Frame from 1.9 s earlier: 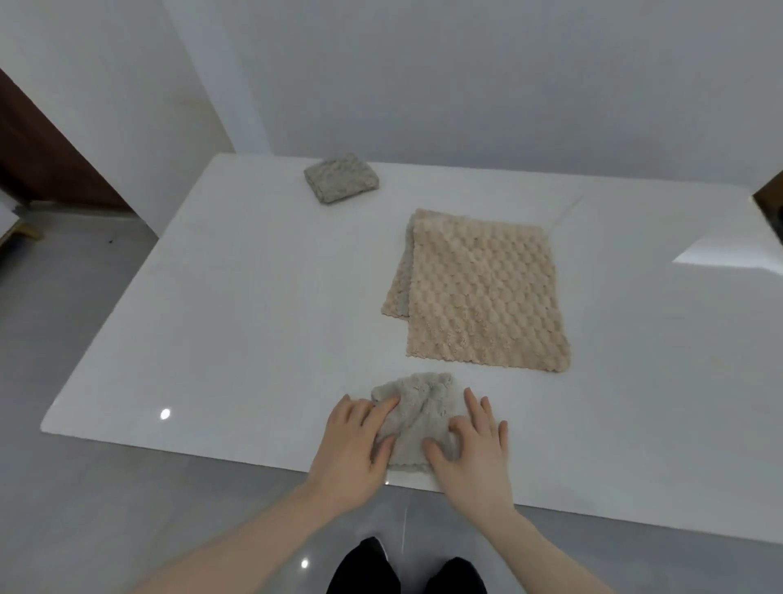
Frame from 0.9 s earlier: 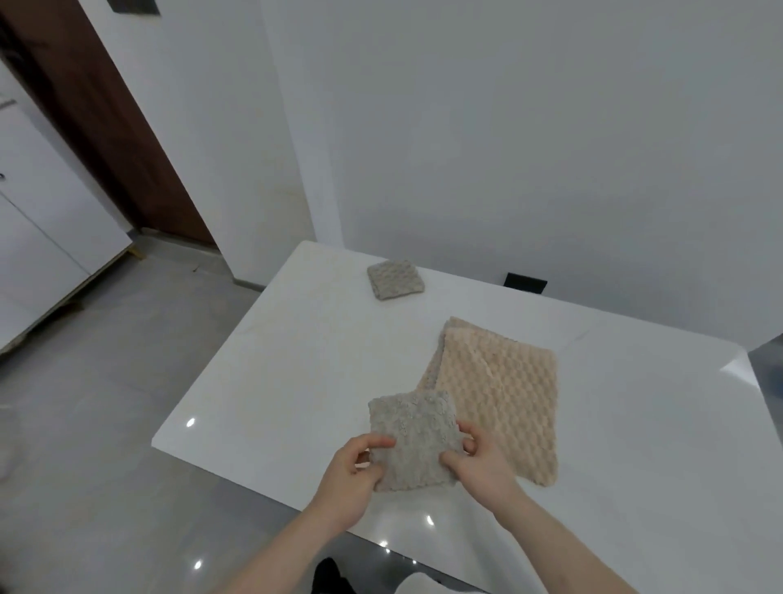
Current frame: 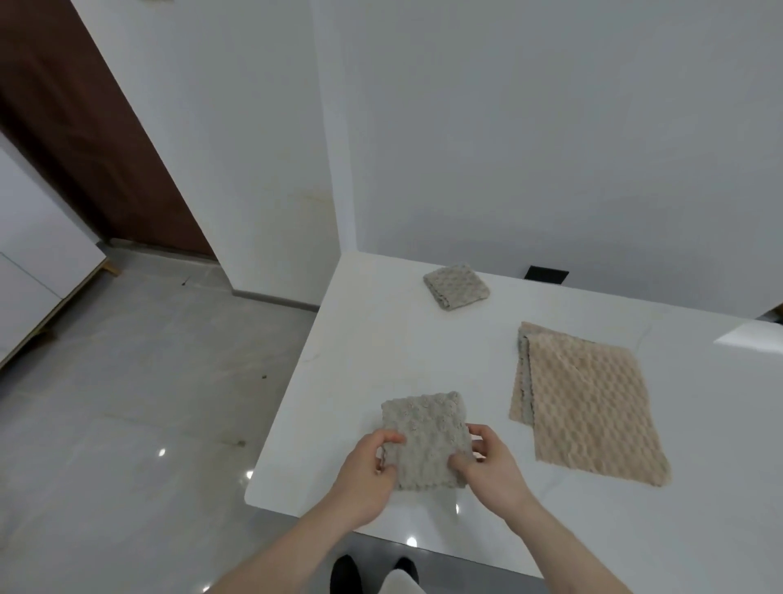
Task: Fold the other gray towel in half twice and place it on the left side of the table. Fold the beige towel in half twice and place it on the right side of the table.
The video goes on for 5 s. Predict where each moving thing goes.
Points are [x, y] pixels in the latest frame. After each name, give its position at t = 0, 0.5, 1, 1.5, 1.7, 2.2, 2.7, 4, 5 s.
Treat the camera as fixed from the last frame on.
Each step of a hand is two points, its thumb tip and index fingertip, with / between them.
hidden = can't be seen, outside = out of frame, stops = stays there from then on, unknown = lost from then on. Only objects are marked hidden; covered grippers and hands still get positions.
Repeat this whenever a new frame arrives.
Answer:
gray textured towel: [426, 441] [370, 414] [299, 370] [327, 374] [327, 359] [341, 319] [344, 325] stops
left hand: [387, 463]/[405, 439] [333, 435]/[350, 409] [253, 384]/[274, 364] [280, 379]/[306, 364] [285, 362]/[310, 348] [305, 319]/[329, 310] [307, 320]/[329, 324] [284, 389]/[307, 359] [355, 417]/[367, 377]
right hand: [454, 457]/[457, 431] [393, 427]/[397, 401] [303, 377]/[313, 357] [332, 383]/[342, 363] [334, 364]/[344, 346] [350, 318]/[354, 305] [365, 324]/[373, 310] [330, 409]/[352, 376] [443, 460]/[457, 416]

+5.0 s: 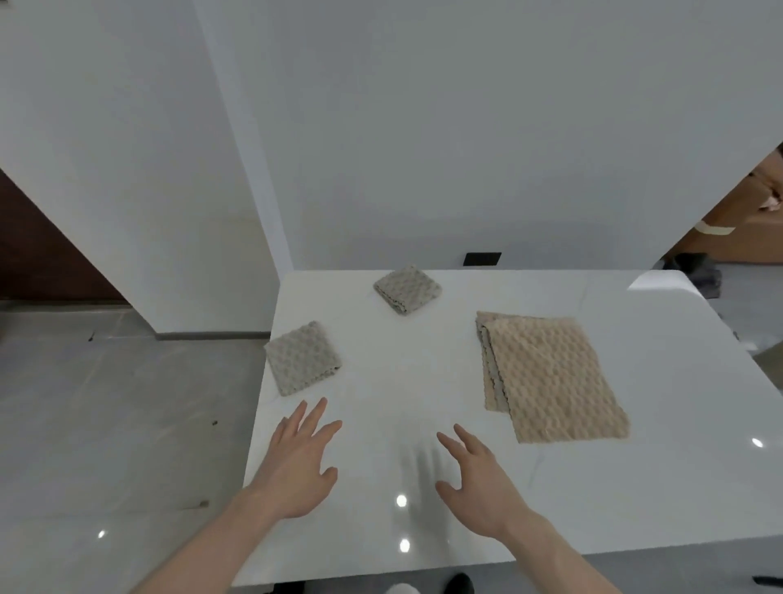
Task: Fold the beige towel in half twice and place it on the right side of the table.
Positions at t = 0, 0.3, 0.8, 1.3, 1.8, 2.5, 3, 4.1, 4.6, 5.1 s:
beige textured towel: [554, 376] [554, 376] [554, 376] [554, 376] [554, 376] [552, 383] [553, 383] [562, 384] [562, 394] [561, 409]
left hand: [337, 459]/[341, 411] [409, 477]/[399, 426] [457, 473]/[451, 422] [544, 483]/[526, 434] [627, 484]/[600, 436] [557, 450]/[549, 414] [546, 451]/[544, 436] [548, 460]/[550, 427] [545, 458]/[550, 459] [542, 473]/[550, 474]
right hand: [439, 479]/[442, 429] [507, 478]/[499, 427] [585, 494]/[579, 444] [655, 479]/[634, 431] [697, 468]/[669, 424] [589, 437]/[588, 413] [605, 443]/[600, 421] [634, 439]/[630, 441] [632, 446]/[631, 457] [628, 467]/[630, 480]

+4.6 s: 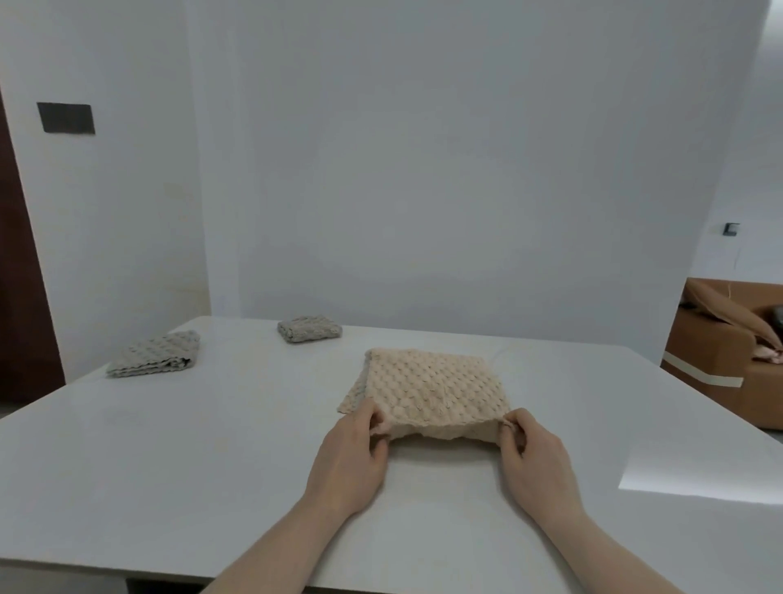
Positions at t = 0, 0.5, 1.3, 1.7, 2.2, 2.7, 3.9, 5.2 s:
beige textured towel: [436, 392] [435, 411] [422, 453] [412, 485] [411, 476] [409, 455] [405, 495] [420, 497]
left hand: [381, 435]/[383, 428] [372, 456]/[384, 458] [312, 357]/[289, 379] [323, 355]/[299, 373] [331, 363]/[310, 387] [324, 361]/[319, 378] [299, 500]/[309, 505] [422, 508]/[414, 456]
right hand: [509, 427]/[508, 441] [509, 461]/[511, 478] [541, 359]/[538, 375] [501, 365]/[503, 372] [479, 371]/[487, 380] [488, 371]/[483, 372] [527, 535]/[515, 538] [445, 490]/[454, 454]

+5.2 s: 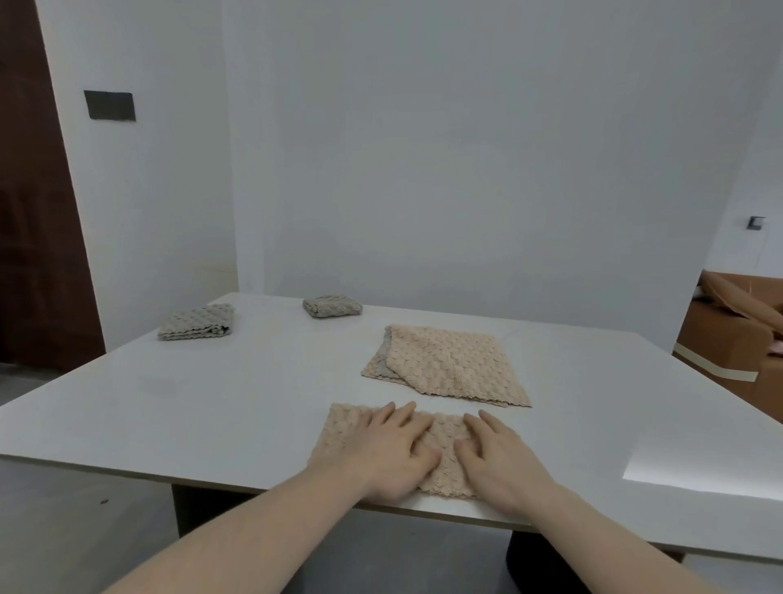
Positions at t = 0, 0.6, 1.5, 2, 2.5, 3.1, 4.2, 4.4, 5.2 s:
beige textured towel: [434, 449] [429, 434] [422, 437] [423, 434] [412, 427] [379, 427] [386, 426] [376, 429] [383, 428]
left hand: [438, 448]/[431, 410] [437, 429]/[417, 394] [365, 411]/[349, 385] [362, 408]/[352, 385] [342, 409]/[354, 388] [350, 397]/[356, 410] [366, 421]/[369, 387] stops
right hand: [458, 436]/[466, 410] [456, 424]/[469, 397] [483, 420]/[488, 419] [493, 416]/[503, 407] [458, 362]/[468, 353] [378, 379]/[389, 360] [402, 413]/[407, 385] [386, 396]/[386, 370] [401, 446]/[410, 409]

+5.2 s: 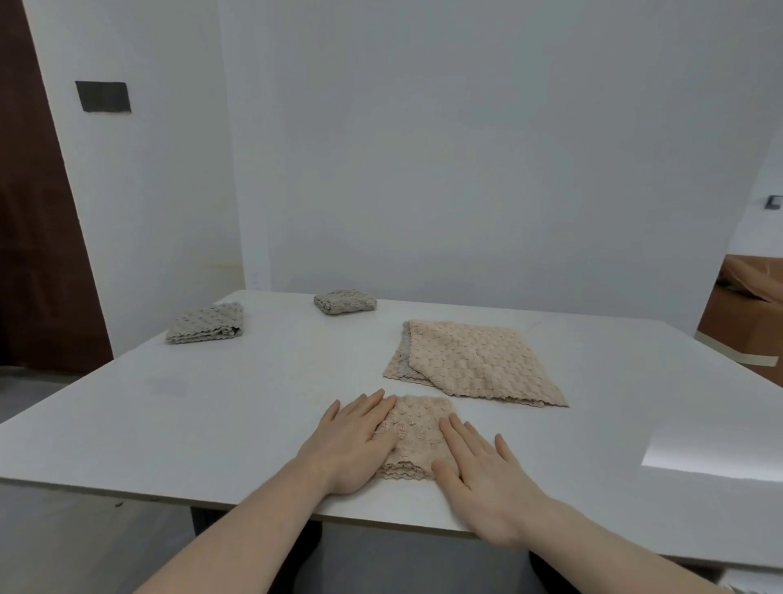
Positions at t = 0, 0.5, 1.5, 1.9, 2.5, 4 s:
beige textured towel: [415, 436] [414, 435] [410, 428] [410, 395] [433, 264] [780, 229]
left hand: [391, 429]/[394, 392] [388, 425]/[392, 390] [385, 417]/[377, 412] [384, 421]/[377, 402] [388, 333]/[378, 314] [728, 287]/[719, 263]
right hand: [438, 457]/[443, 415] [437, 423]/[441, 390] [441, 432]/[443, 392] [436, 446]/[433, 408] [475, 336]/[454, 294] outside/[745, 256]

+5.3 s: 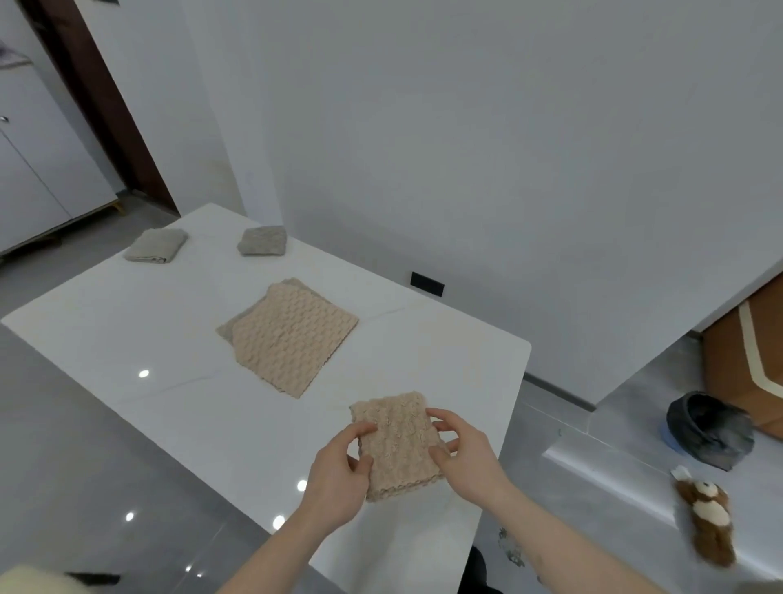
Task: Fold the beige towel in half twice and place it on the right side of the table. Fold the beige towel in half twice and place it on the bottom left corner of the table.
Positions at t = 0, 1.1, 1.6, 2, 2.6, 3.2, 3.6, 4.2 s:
beige textured towel: [398, 443] [456, 357] [456, 353] [456, 357] stops
left hand: [366, 454]/[377, 426] [461, 370]/[446, 351] [450, 385]/[450, 364] [426, 401]/[423, 379] [352, 444]/[356, 414] [353, 462]/[359, 426] [293, 437]/[306, 406] [198, 426]/[221, 397]
right hand: [433, 444]/[424, 412] [481, 351]/[469, 334] [476, 369]/[458, 347] [473, 381]/[454, 358] [453, 429]/[441, 399] [451, 466]/[442, 422] [402, 450]/[406, 408] [307, 455]/[325, 410]

